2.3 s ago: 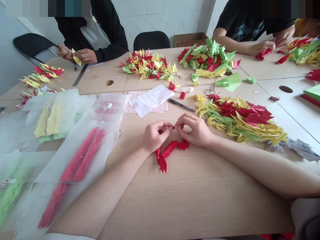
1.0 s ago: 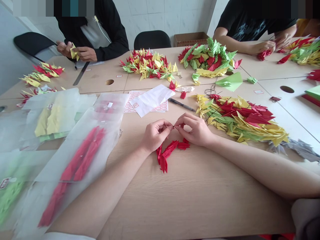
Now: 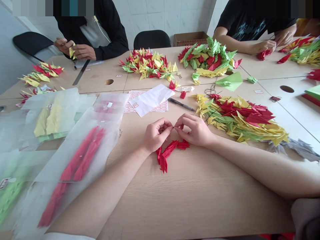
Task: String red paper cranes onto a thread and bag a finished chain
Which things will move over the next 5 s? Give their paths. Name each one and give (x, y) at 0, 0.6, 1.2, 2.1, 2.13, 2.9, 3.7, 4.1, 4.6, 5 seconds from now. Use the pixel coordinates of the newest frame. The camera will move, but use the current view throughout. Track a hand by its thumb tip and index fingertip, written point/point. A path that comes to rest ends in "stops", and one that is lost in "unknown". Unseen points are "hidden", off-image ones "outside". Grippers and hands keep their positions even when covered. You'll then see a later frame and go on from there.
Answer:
left hand: (174, 128)/(172, 130) (175, 128)/(173, 130) (175, 128)/(173, 130) (174, 128)/(172, 130) (174, 128)/(172, 130) (174, 127)/(172, 130) (174, 129)/(172, 132) (173, 126)/(174, 122) (176, 128)/(174, 128) (173, 126)/(175, 123)

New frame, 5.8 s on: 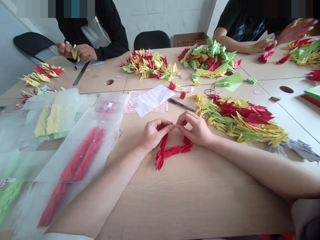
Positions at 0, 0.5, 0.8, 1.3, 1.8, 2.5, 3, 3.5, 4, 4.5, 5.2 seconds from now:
right hand: (178, 126)/(179, 127) (178, 127)/(171, 125) (178, 127)/(173, 125) (177, 126)/(176, 127) stops

